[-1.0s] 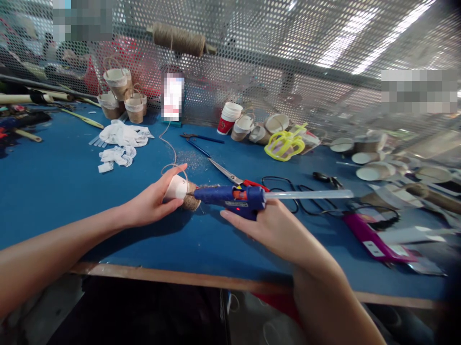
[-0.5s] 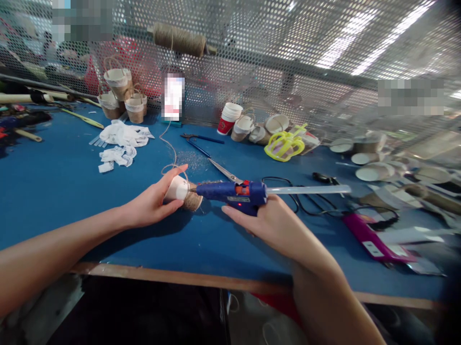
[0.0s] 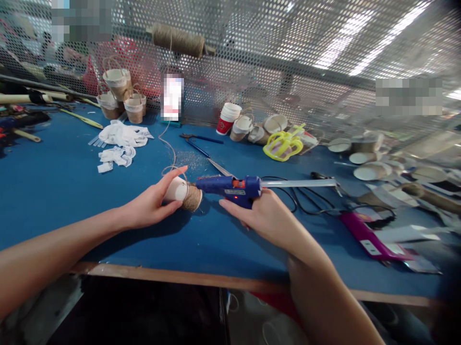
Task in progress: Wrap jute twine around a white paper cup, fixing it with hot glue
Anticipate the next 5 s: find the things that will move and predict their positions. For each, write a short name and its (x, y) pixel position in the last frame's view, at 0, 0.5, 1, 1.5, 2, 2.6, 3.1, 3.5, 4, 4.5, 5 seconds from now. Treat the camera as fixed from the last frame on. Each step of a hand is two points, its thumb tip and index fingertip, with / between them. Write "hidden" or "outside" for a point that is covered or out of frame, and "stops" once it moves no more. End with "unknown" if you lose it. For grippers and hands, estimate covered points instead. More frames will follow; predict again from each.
white paper cup partly wrapped in twine: (184, 195) (184, 195) (182, 190) (185, 194) (190, 204) (191, 204) (191, 202) (189, 198) stops
blue hot glue gun: (234, 188) (231, 182) (248, 157) (236, 168) (242, 165) stops
jute twine strand: (173, 166) (173, 166) (173, 166) (173, 166) (186, 164) (188, 166) (188, 167) (186, 165) (183, 165) stops
left hand: (181, 201)/(187, 167) (180, 202)/(187, 168) (179, 198)/(183, 163) (181, 201)/(188, 166) (185, 211)/(190, 171) (184, 214)/(190, 172) (182, 215)/(193, 172) (186, 206)/(187, 166) (183, 198)/(189, 172) (184, 202)/(190, 173) (193, 198)/(194, 177)
right hand: (221, 200)/(234, 210) (219, 196)/(227, 205) (241, 161)/(245, 170) (214, 167)/(217, 172) (196, 184)/(199, 185) (195, 182)/(198, 186) (197, 178)/(200, 186) (197, 180)/(200, 187) (194, 183)/(197, 187) (194, 181)/(196, 187) (191, 184)/(194, 189)

